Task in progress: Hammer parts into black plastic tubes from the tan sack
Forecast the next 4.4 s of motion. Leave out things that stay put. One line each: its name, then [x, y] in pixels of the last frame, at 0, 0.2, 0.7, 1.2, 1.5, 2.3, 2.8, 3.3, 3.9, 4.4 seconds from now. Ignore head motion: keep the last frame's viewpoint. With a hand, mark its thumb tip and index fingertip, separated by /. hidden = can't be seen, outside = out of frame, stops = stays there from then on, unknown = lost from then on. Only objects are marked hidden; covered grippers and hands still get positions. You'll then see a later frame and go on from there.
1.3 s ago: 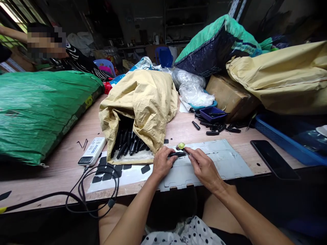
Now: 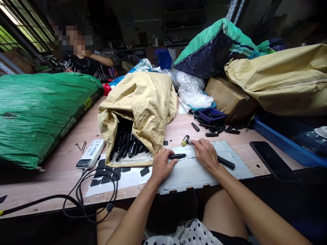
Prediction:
small mallet with yellow tip and black handle: [208, 153] [207, 152] [208, 152] [208, 153] [208, 153] [207, 152] [208, 152] [204, 167] [205, 168] [209, 160]
black plastic tube: [175, 157] [175, 156] [196, 236] [174, 202] hidden hidden hidden hidden hidden hidden
left hand: [175, 159]/[174, 155] [175, 158]/[174, 155] [193, 236]/[195, 228] [181, 208]/[181, 206] [150, 166]/[151, 165] [178, 161]/[178, 157] stops
right hand: [195, 146]/[191, 141] [194, 145]/[191, 141] [194, 145]/[193, 143] [194, 145]/[193, 143] [194, 145]/[193, 143] [194, 146]/[193, 143] [194, 145]/[193, 143] [191, 155]/[184, 147] [191, 159]/[183, 150] [197, 150]/[191, 142]

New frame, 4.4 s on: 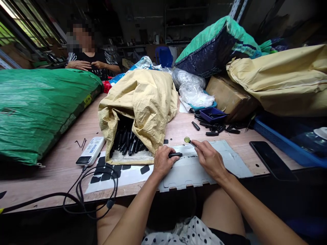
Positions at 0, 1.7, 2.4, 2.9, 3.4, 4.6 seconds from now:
small mallet with yellow tip and black handle: [209, 159] [209, 153] [209, 152] [208, 152] [211, 151] [209, 156]
left hand: [177, 157]/[176, 154] [180, 212]/[180, 210] [132, 146]/[129, 148] [177, 157]/[176, 153] stops

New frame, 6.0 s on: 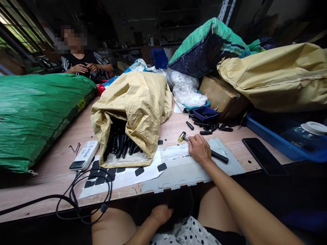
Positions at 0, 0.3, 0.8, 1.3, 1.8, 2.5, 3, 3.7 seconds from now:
small mallet with yellow tip and black handle: [203, 148] [203, 149] [203, 148] [203, 148] [203, 148] [198, 164] [196, 168] [204, 151]
black plastic tube: hidden hidden hidden [154, 162] [169, 155] stops
left hand: [175, 213]/[174, 206] [159, 188]/[160, 193] [137, 149]/[136, 148] [154, 164]/[152, 162] [170, 157]/[170, 153] stops
right hand: [190, 142]/[188, 139] [190, 142]/[189, 140] [190, 142]/[188, 140] [190, 142]/[189, 140] [190, 142]/[188, 140] [185, 152]/[179, 144] [182, 157]/[173, 149] [190, 144]/[186, 139]

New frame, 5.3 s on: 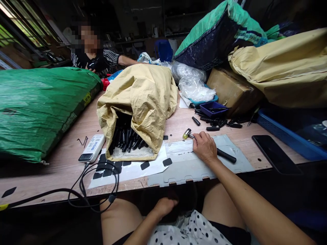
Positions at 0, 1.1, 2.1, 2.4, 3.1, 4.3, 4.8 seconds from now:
small mallet with yellow tip and black handle: [209, 147] [209, 146] [203, 167] [203, 171] [212, 150] [209, 148] [209, 148]
black plastic tube: hidden [164, 154] [174, 154] [173, 153] [175, 154] [197, 214] hidden
left hand: [184, 202]/[181, 205] [164, 155]/[163, 153] [176, 156]/[175, 152] [176, 155]/[175, 152] [175, 156]/[175, 152] [195, 216]/[195, 209] [186, 209]/[185, 203]
right hand: [195, 140]/[193, 136] [195, 139]/[194, 136] [187, 156]/[180, 146] [187, 158]/[178, 150] [196, 141]/[192, 136] stops

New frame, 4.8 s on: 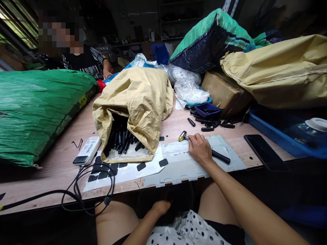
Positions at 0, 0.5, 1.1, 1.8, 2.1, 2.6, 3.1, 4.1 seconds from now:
small mallet with yellow tip and black handle: [204, 148] [204, 148] [204, 148] [204, 149] [205, 149] [198, 162] [201, 163] [206, 149]
black plastic tube: hidden hidden [134, 150] [170, 150] stops
left hand: [182, 209]/[182, 204] [140, 146]/[140, 148] [141, 148]/[138, 146] [173, 152]/[173, 148] stops
right hand: [190, 141]/[188, 137] [190, 141]/[188, 137] [190, 141]/[188, 138] [190, 141]/[188, 137] [192, 140]/[188, 134] [183, 151]/[176, 144] [187, 152]/[179, 145] [190, 142]/[188, 139]

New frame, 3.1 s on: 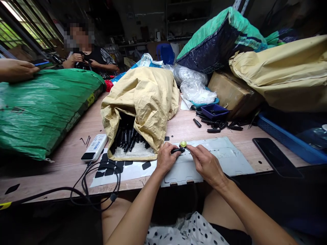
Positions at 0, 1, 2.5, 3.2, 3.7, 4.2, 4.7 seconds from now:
small mallet with yellow tip and black handle: [208, 165] [212, 150] [211, 149] [211, 148] [211, 149] [211, 149] [208, 158]
left hand: [179, 152]/[179, 149] [179, 153]/[179, 150] [185, 207]/[181, 206] [147, 143]/[146, 144] [177, 155]/[176, 152] [179, 153]/[179, 150] [179, 154]/[179, 149]
right hand: [193, 153]/[185, 145] [195, 143]/[194, 140] [196, 142]/[194, 140] [195, 142]/[194, 140] [196, 142]/[194, 140] [196, 142]/[193, 139] [194, 147]/[187, 140]

